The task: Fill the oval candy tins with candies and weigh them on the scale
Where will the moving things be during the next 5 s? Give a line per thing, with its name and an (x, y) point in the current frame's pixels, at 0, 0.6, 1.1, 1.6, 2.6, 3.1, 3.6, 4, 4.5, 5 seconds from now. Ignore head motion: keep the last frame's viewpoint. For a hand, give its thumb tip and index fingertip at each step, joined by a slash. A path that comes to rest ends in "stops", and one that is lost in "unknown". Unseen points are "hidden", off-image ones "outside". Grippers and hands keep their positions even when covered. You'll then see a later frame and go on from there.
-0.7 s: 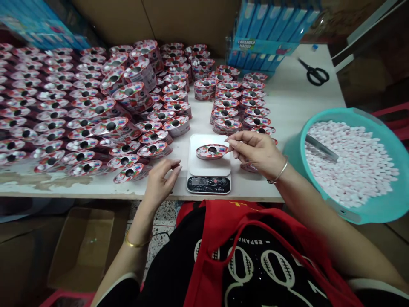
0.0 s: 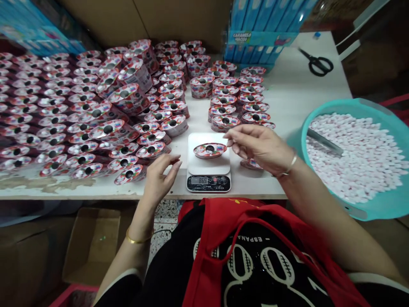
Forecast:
oval candy tin: (199, 62) (199, 62) (199, 62) (199, 62) (192, 47) (201, 95) (207, 149) stops
left hand: (181, 163)/(182, 159) (207, 164)/(203, 138) (190, 146)/(189, 132) (205, 150)/(203, 134) (194, 59)/(196, 55) (202, 93)/(196, 95) (201, 155)/(202, 137) (180, 162)/(180, 151) (193, 166)/(195, 147) (198, 160)/(198, 141)
right hand: (227, 133)/(225, 138) (263, 154)/(260, 153) (256, 155)/(252, 153) (254, 156)/(249, 154) (274, 144)/(258, 148) (318, 154)/(316, 153) (314, 163)/(314, 160) (362, 155)/(369, 147) (250, 143)/(247, 139) (209, 146)/(203, 146)

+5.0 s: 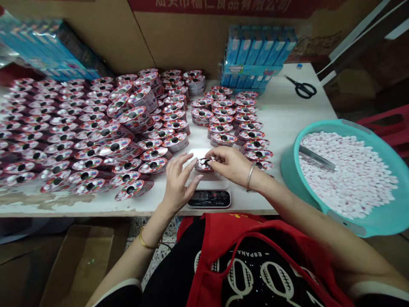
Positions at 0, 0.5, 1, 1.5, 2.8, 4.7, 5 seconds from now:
oval candy tin: (196, 84) (196, 84) (196, 84) (196, 84) (196, 84) hidden (208, 164)
left hand: (200, 176)/(200, 158) (193, 175)/(193, 160) (200, 179)/(201, 161) (200, 175)/(205, 160) (205, 168)/(213, 155) (277, 75)/(280, 50) (215, 172)/(214, 154)
right hand: (210, 162)/(205, 163) (217, 154)/(217, 155) (265, 166)/(260, 162) (221, 162)/(221, 162) (345, 161)/(331, 157) (344, 161)/(332, 166) (344, 166)/(340, 165)

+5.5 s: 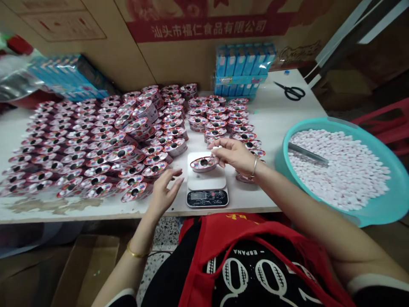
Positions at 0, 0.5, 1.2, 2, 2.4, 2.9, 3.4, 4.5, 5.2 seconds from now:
left hand: (183, 178)/(183, 171) (190, 181)/(190, 176) (190, 168)/(191, 159) (203, 172)/(203, 154) (189, 173)/(189, 162) (186, 173)/(187, 163) (199, 170)/(199, 156) (202, 173)/(203, 157) (196, 168)/(195, 153)
right hand: (213, 151)/(210, 149) (205, 160)/(201, 161) (229, 162)/(229, 162) (209, 155)/(210, 159) (202, 153)/(201, 158) (228, 152)/(229, 152) (203, 153)/(202, 155) (218, 153)/(221, 158) (294, 152)/(292, 140)

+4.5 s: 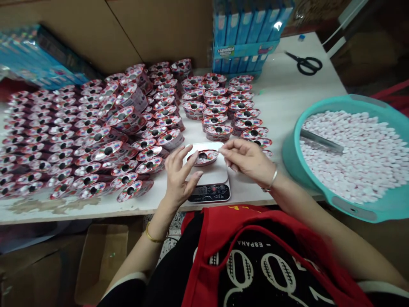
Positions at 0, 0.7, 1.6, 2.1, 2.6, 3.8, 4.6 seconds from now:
oval candy tin: (204, 158) (204, 158) (193, 117) (197, 119) stops
oval candy tin: (170, 139) (170, 139) (171, 138) (171, 138) (203, 157) (198, 159) (198, 159)
left hand: (200, 171)/(200, 153) (193, 165)/(191, 148) (197, 118)/(199, 109) (170, 141)/(167, 142) (203, 164)/(202, 156) (175, 180)/(176, 177) (177, 179)/(179, 177)
right hand: (217, 149)/(221, 153) (309, 144)/(307, 129) (325, 149)/(322, 147) (320, 152)/(320, 147) (302, 165)/(305, 161) (205, 155)/(198, 156) (210, 150)/(209, 149)

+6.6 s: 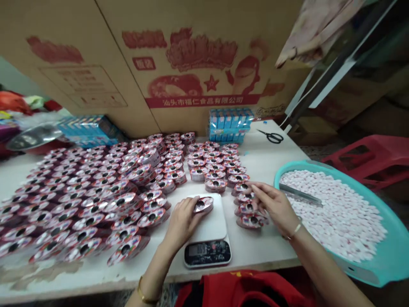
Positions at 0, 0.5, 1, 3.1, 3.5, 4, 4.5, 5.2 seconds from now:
oval candy tin: (202, 206) (201, 202) (199, 196) (198, 182) stops
right hand: (251, 187)/(246, 185) (311, 194)/(297, 193) unknown

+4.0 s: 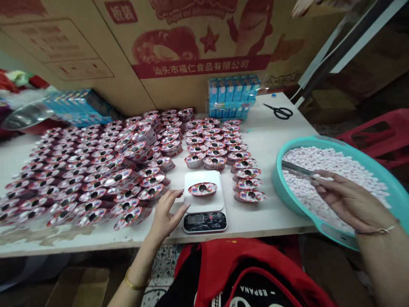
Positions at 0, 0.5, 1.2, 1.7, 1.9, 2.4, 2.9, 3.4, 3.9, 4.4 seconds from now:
left hand: (187, 203)/(185, 190) (175, 213)/(173, 206) (175, 212)/(174, 205) (176, 212)/(175, 205) (175, 212)/(174, 205) (175, 211)/(174, 204) (175, 211)/(175, 204) (187, 205)/(179, 187) (193, 199)/(187, 174) (186, 205)/(180, 185)
right hand: (314, 178)/(317, 171) (203, 184)/(200, 186) (213, 174)/(210, 173) (234, 204)/(231, 201) (213, 191)/(208, 189) (204, 187)/(196, 186) (235, 177)/(231, 173) (229, 210)/(227, 204) (228, 198)/(225, 196) (204, 177)/(198, 175)

